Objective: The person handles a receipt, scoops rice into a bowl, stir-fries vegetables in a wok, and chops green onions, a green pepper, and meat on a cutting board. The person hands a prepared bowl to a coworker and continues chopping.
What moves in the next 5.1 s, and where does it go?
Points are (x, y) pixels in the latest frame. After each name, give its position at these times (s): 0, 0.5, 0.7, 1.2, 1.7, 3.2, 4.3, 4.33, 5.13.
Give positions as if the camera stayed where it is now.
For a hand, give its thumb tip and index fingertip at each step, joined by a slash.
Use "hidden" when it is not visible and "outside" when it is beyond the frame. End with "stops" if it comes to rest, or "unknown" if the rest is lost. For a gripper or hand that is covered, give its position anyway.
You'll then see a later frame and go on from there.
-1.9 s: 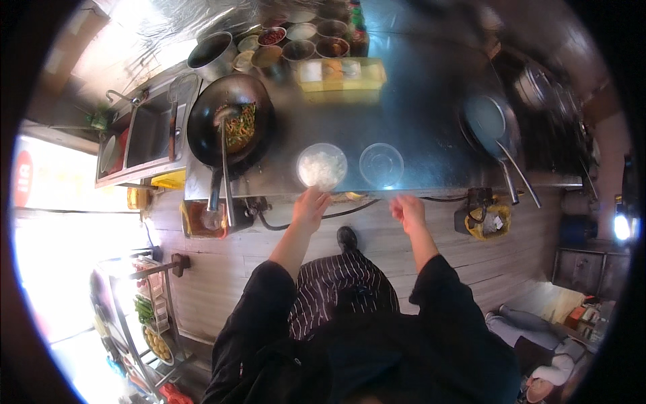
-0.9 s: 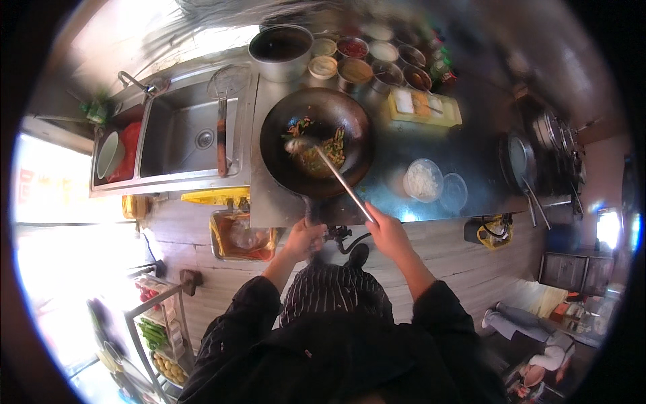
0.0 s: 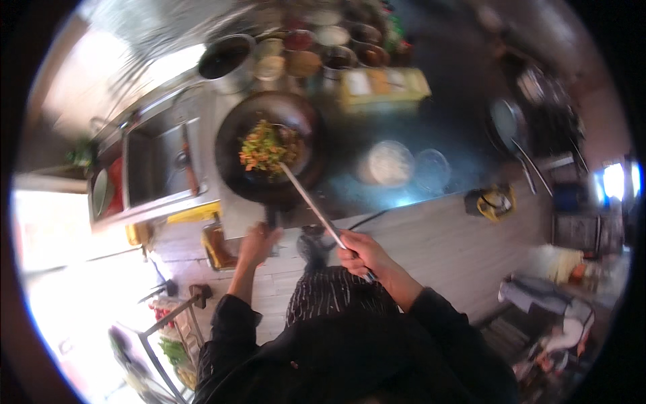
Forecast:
black wok: (271, 147) (275, 141) (275, 141) (275, 141) (275, 141) (277, 137) (270, 164) (272, 163) (281, 162)
long steel ladle: (308, 198) (339, 181) (339, 171) (299, 182) (301, 150) (286, 145) (305, 208) (312, 209) (417, 204)
clear plastic takeout bowl with rice: (390, 164) (390, 163) (375, 170) (244, 149) (239, 136) (387, 164) stops
left hand: (274, 237)/(266, 234) (376, 181)/(375, 186) (356, 184)/(360, 189) (244, 161)/(239, 163) (238, 156)/(238, 150) (290, 224)/(284, 221) (295, 255)/(289, 256) (296, 256)/(290, 256) (288, 250)/(283, 249)
right hand: (343, 237)/(327, 233) (371, 217)/(355, 212) (378, 210)/(360, 206) (349, 233)/(333, 223) (368, 213)/(363, 188) (316, 195)/(315, 174) (347, 250)/(331, 245) (353, 251)/(337, 245) (425, 266)/(422, 252)

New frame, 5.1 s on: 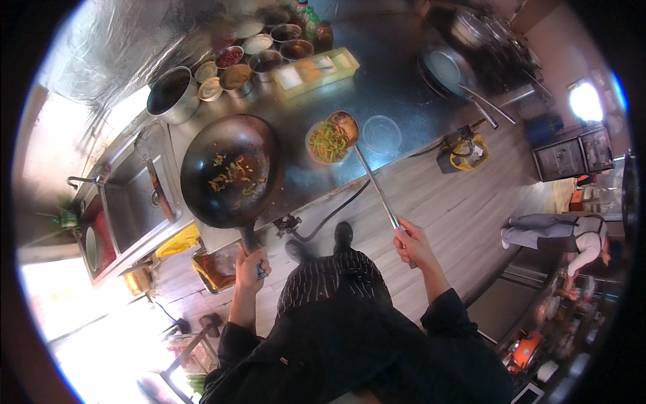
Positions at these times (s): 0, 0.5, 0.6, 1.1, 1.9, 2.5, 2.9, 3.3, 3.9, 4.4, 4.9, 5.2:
black wok: (232, 171) (232, 171) (233, 171) (242, 157) (235, 134) (252, 114) (273, 107) (287, 100) (230, 161) (223, 152) stops
long steel ladle: (368, 172) (363, 173) (365, 167) (279, 152) (305, 175) (335, 115) (333, 176) (365, 174) (247, 185) stops
clear round plastic lid: (382, 135) (382, 135) (382, 135) (382, 135) (382, 135) (382, 135) (382, 135) (382, 135) (382, 135) (377, 161) (327, 149) (327, 147)
left hand: (262, 250)/(257, 250) (262, 251)/(257, 250) (262, 252)/(257, 249) (267, 264)/(262, 261) (256, 249)/(251, 244) (260, 233)/(254, 231) (278, 223)/(266, 218) (278, 210)/(266, 202) (262, 242)/(260, 241) (249, 221)/(238, 213) (314, 172)/(315, 180) (315, 168)/(316, 173)
right hand: (397, 229)/(392, 217) (393, 227)/(394, 207) (394, 228)/(396, 207) (342, 211)/(332, 183) (365, 216)/(357, 195) (390, 160)/(394, 158) (369, 221)/(373, 222) (408, 215)/(411, 218) (376, 165)/(377, 155) (398, 170)/(400, 169) (349, 153)/(352, 154) (339, 150)/(342, 135)

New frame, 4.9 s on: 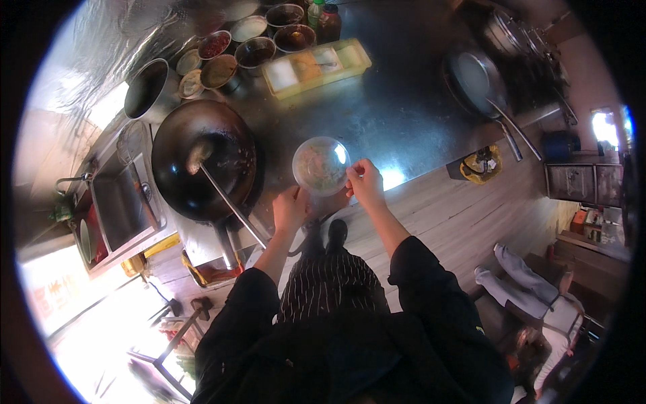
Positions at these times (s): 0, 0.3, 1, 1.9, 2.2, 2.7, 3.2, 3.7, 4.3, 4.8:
clear plastic takeout bowl with rice: (321, 168) (319, 166) (357, 209) (497, 328) (503, 342) (523, 336) (525, 335) (539, 312) (533, 314) (538, 306)
clear round plastic lid: (322, 165) (321, 165) (350, 204) (492, 325) (499, 340) (520, 332) (522, 333) (536, 308) (530, 313) (536, 305)
left hand: (304, 191)/(305, 197) (307, 185)/(308, 189) (316, 213)/(316, 207) (495, 284)/(496, 278) (509, 320)/(506, 313) (522, 326)/(517, 322) (522, 326)/(517, 323) (537, 304)/(531, 297) stops
right hand: (347, 170)/(350, 171) (335, 168)/(340, 151) (353, 200)/(353, 192) (484, 331)/(478, 325) (492, 345)/(484, 340) (512, 337)/(507, 332) (517, 338)/(511, 335) (530, 318)/(527, 314) (534, 314)/(534, 313) (534, 309)/(535, 306)

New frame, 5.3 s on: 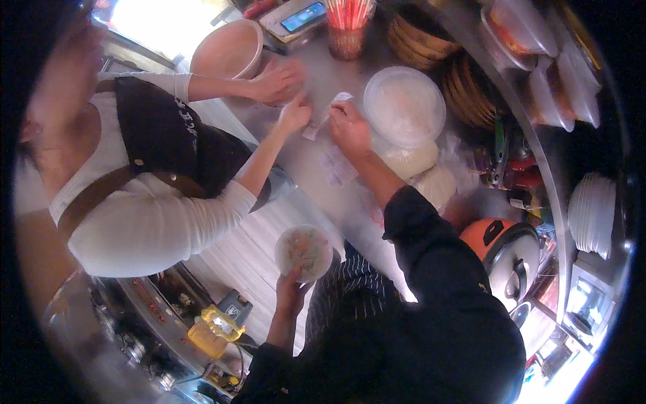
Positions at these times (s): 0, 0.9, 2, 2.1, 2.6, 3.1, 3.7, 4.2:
clear plastic takeout bowl with rice: (304, 255) (306, 252) (295, 233) (292, 227) (324, 161) (323, 149) (329, 149) (334, 139)
clear round plastic lid: (304, 252) (306, 250) (295, 231) (292, 225) (324, 159) (323, 147) (329, 147) (335, 137)
white paper receipt: (325, 115) (331, 108) (290, 110) stops
white paper receipt: (334, 159) (334, 159) (337, 159) (338, 158) (339, 133) (324, 152) (326, 146) (334, 137)
left hand: (293, 266)/(297, 259) (297, 265)/(299, 259) (286, 248)/(290, 239) (284, 243)/(287, 232) (308, 174)/(305, 169) (287, 174)/(297, 173) (319, 161)/(314, 164) (326, 152)/(319, 159)
right hand: (333, 118)/(329, 112) (342, 117)/(341, 109) (361, 154)/(354, 147) (358, 151)/(352, 146) (363, 133)/(359, 120) (352, 176)/(344, 157) (355, 189)/(352, 178) (357, 198)/(356, 185)

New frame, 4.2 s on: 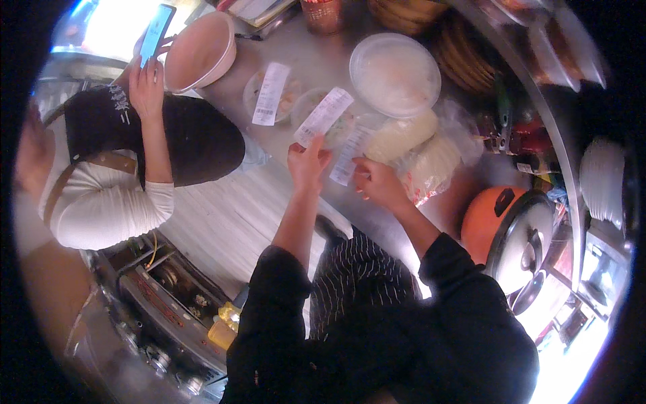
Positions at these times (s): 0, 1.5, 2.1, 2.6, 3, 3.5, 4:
clear plastic takeout bowl with rice: (323, 118) (420, 305) (420, 305) hidden hidden hidden hidden
clear round plastic lid: (323, 116) (420, 308) (420, 308) hidden hidden hidden hidden
white paper receipt: (323, 116) (413, 315) (413, 315) hidden hidden hidden hidden
white paper receipt: (349, 156) (418, 299) (418, 299) hidden hidden hidden hidden
left hand: (317, 133)/(311, 140) outside (410, 381)/(423, 366) (385, 355)/(379, 349) (416, 348)/(414, 338) (457, 346)/(458, 339) (484, 357)/(484, 353)
right hand: (356, 177)/(353, 163) (409, 361)/(411, 356) (402, 355)/(402, 351) (401, 363)/(403, 357) (416, 386)/(416, 383) (420, 391)/(416, 390) (446, 393)/(445, 392)

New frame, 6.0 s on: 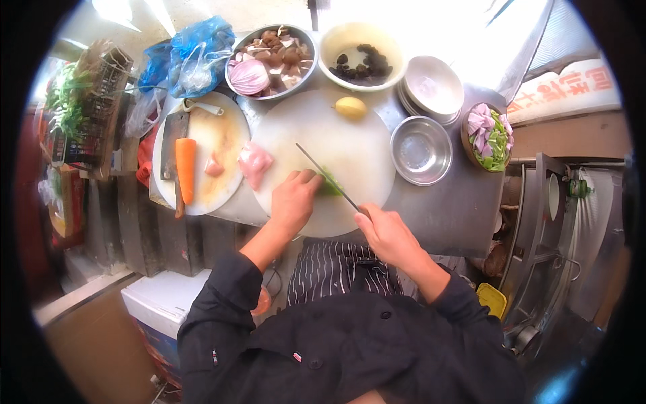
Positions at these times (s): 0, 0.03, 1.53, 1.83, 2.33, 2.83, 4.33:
dark steel cleaver: (327, 178) (328, 178) (318, 179) (311, 178) (304, 176) (312, 175) (300, 176)
left hand: (311, 189)/(317, 183) (312, 189)/(317, 183) (301, 195)/(309, 186) (302, 193)/(306, 187) (300, 194)/(299, 189) (304, 194)/(306, 188) (296, 199)/(297, 195)
right hand: (354, 209)/(357, 206) (354, 211)/(357, 208) (343, 212)/(352, 217) (336, 211)/(346, 215) (332, 210)/(341, 210) (338, 210)/(348, 215) (326, 211)/(332, 220)

